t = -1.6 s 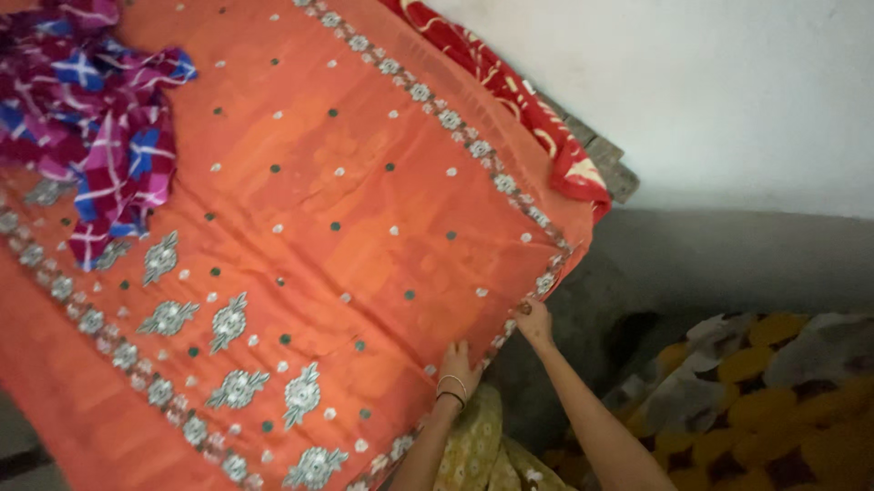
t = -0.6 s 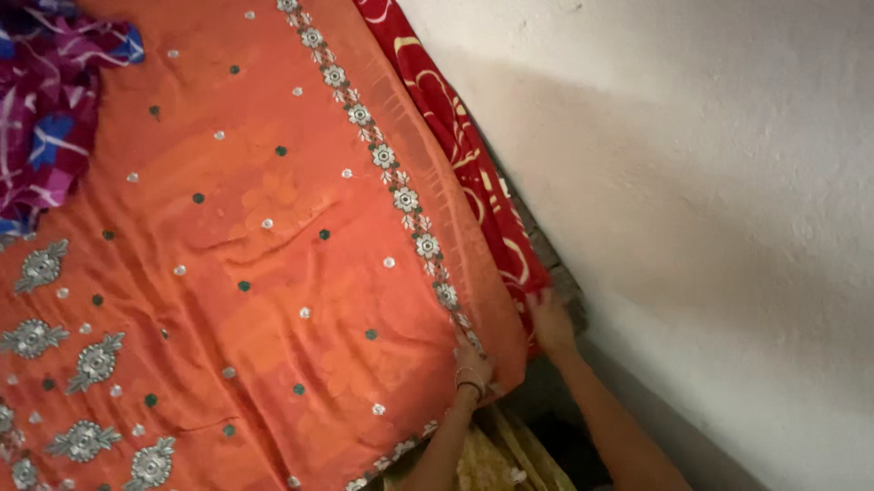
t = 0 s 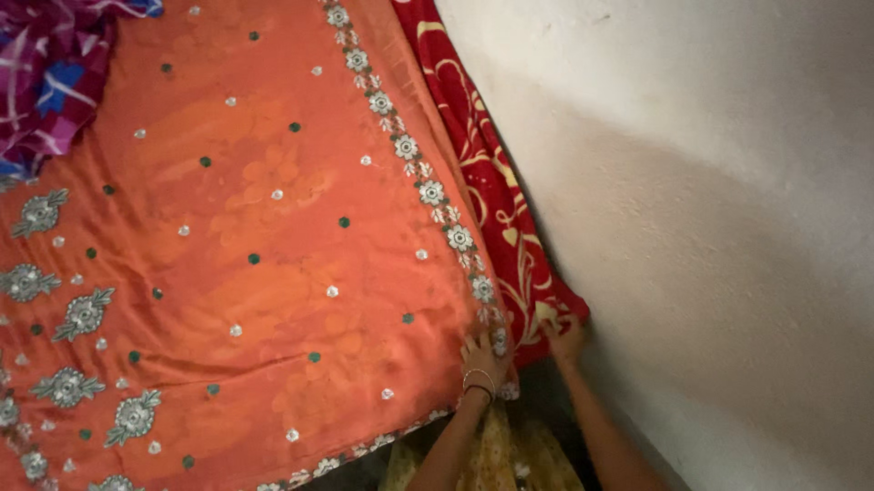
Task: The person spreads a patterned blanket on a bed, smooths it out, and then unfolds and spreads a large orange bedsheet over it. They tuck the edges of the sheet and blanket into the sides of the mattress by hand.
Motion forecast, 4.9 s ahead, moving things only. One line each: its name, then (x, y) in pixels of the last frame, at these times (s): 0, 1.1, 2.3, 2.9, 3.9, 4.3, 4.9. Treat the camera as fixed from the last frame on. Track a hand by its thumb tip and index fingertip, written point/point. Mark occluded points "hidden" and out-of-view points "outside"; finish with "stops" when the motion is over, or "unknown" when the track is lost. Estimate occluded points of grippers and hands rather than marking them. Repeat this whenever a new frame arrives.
orange embroidered sheet: (232, 205) (218, 208) (237, 208) (249, 202) (326, 252) (297, 268) (225, 297)
red blanket with cream swirls: (478, 157) outside stops
left hand: (508, 358)/(488, 328) (511, 359)/(501, 352) (515, 359)/(494, 327) (508, 394)/(498, 351) (340, 478)/(334, 456) outside/(295, 476) outside/(148, 488)
right hand: (537, 318)/(562, 308) (484, 322)/(515, 305) (507, 305)/(507, 276) (504, 318)/(512, 290) (378, 473)/(359, 447) (332, 490)/(327, 472) outside/(157, 479)

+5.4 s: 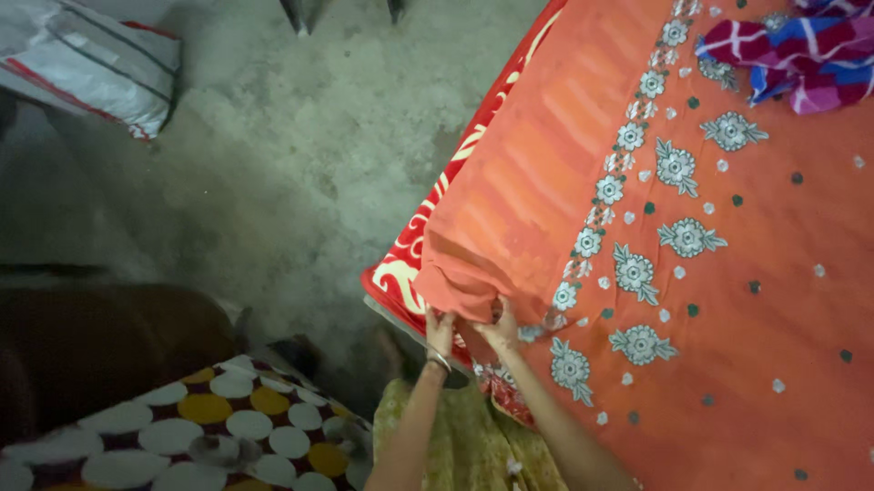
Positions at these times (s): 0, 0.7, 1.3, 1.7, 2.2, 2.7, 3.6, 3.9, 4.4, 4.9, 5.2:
orange embroidered sheet: (710, 205) (682, 168) (692, 191) (681, 194) (687, 191) (684, 190) (689, 202) (682, 196) (679, 192) (689, 194) (708, 193)
left hand: (456, 310)/(435, 295) (425, 293)/(429, 265) (422, 282)/(411, 283) (427, 282)/(425, 280) (398, 268)/(407, 283) (426, 305)/(427, 282) (417, 309)/(410, 310) (404, 314)/(398, 316) (410, 307)/(403, 302) (402, 310)/(410, 298) (389, 307)/(393, 295)
right hand: (465, 317)/(494, 286) (445, 320)/(443, 310) (431, 308)/(445, 288) (434, 298)/(441, 300) (433, 305)/(449, 308) (433, 312)/(441, 304) (439, 313)/(456, 317) (432, 329)/(433, 313) (420, 336)/(419, 325) (431, 336)/(433, 310) (433, 322)/(434, 303)

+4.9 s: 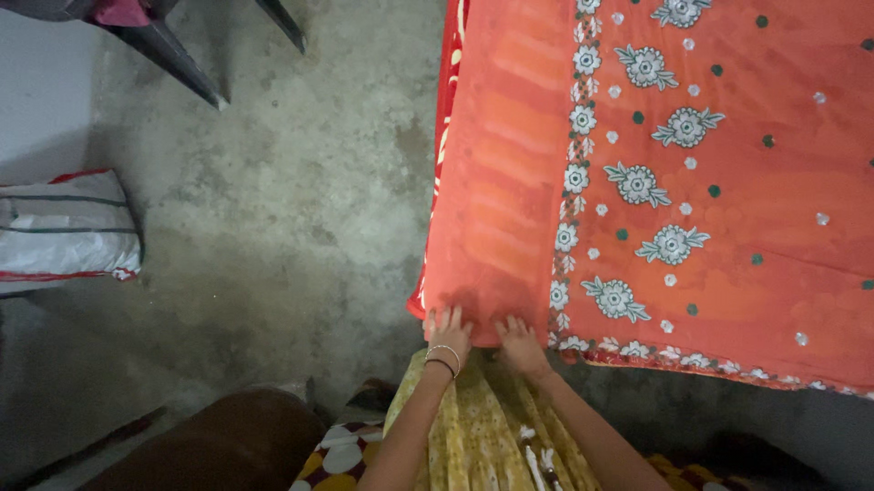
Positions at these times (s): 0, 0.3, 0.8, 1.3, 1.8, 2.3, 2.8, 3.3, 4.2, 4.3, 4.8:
orange embroidered sheet: (710, 131) (729, 124) outside stops
left hand: (465, 331)/(467, 317) (450, 333)/(448, 320) (446, 268)/(444, 252) (429, 162)/(430, 140) (495, 52)/(497, 21) outside outside outside outside outside outside
right hand: (502, 347)/(495, 321) (499, 333)/(494, 314) (478, 260)/(481, 243) (459, 160)/(474, 142) (516, 58)/(547, 34) outside outside outside outside outside outside

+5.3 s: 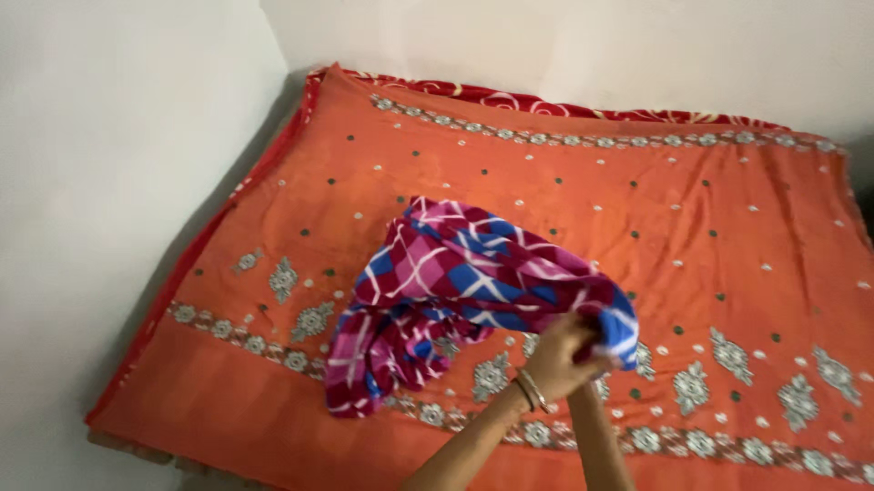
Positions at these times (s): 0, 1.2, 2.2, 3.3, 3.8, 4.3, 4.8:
magenta and blue plaid blanket: (457, 280) (523, 340) (608, 224) (580, 319) (573, 318) (578, 332) (569, 352)
left hand: (621, 379)/(605, 352) (534, 350)/(516, 307) (511, 215)/(527, 202) (503, 321)/(470, 316) (523, 385)/(520, 364) (482, 401)/(483, 389) (480, 380)/(473, 341)
right hand: (554, 318)/(561, 307) (625, 357)/(628, 353) (747, 286)/(748, 282) (527, 388)/(509, 374) (532, 347)/(543, 340) (446, 410)/(433, 397) (507, 390)/(500, 379)

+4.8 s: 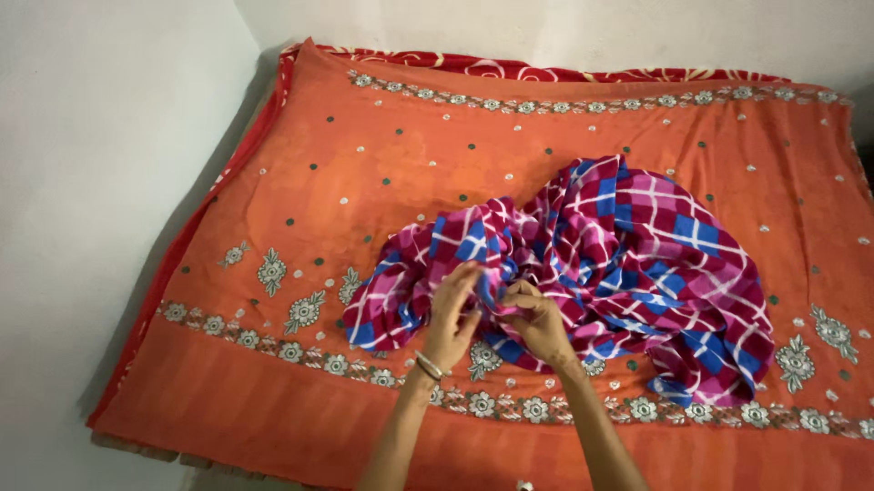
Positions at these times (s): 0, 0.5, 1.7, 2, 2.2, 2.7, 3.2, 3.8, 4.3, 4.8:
magenta and blue plaid blanket: (560, 280) (562, 274) (578, 283) (560, 279) (547, 283) (531, 279) (504, 284) (496, 285) (504, 286) (502, 277)
left hand: (479, 306)/(473, 269) (422, 285)/(431, 290) (407, 292)/(392, 261) (485, 346)/(478, 291) (442, 332)/(430, 287) (454, 347)/(455, 310) (441, 351)/(431, 314) (433, 350)/(427, 313) (520, 377)/(534, 353) (457, 305)/(414, 267)
right hand: (503, 318)/(497, 307) (515, 346)/(513, 325) (559, 303)/(555, 293) (473, 325)/(468, 308) (501, 357)/(522, 300) (527, 326)/(535, 310) (546, 344)/(588, 345) (607, 325)/(615, 308) (535, 367)/(536, 355) (528, 294)/(578, 258)

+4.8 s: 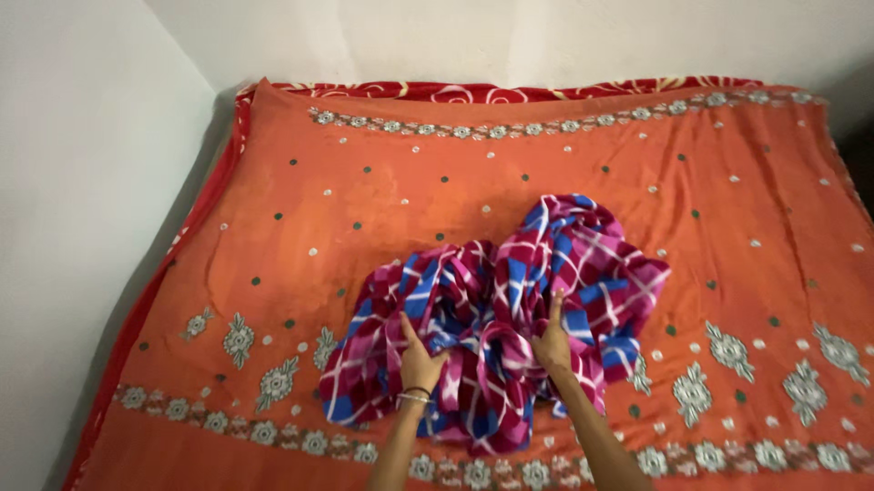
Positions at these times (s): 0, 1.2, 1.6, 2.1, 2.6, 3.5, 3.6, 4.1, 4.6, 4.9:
magenta and blue plaid blanket: (492, 321) (490, 166) (460, 190) (458, 268) (461, 296) (515, 311) (522, 316) (565, 312) (630, 343) (647, 355)
left hand: (446, 355)/(396, 318) (408, 148)/(374, 122) (231, 312)/(215, 320) (556, 427)/(572, 402) outside/(559, 476) (758, 485)/(703, 443) (767, 469)/(736, 445) outside (853, 475)/(799, 457) outside/(853, 478)
right hand: (521, 334)/(570, 293) (609, 195)/(635, 173) (645, 295)/(675, 274) (599, 417)/(608, 396) (634, 484)/(617, 472) outside outside outside/(814, 489) outside outside

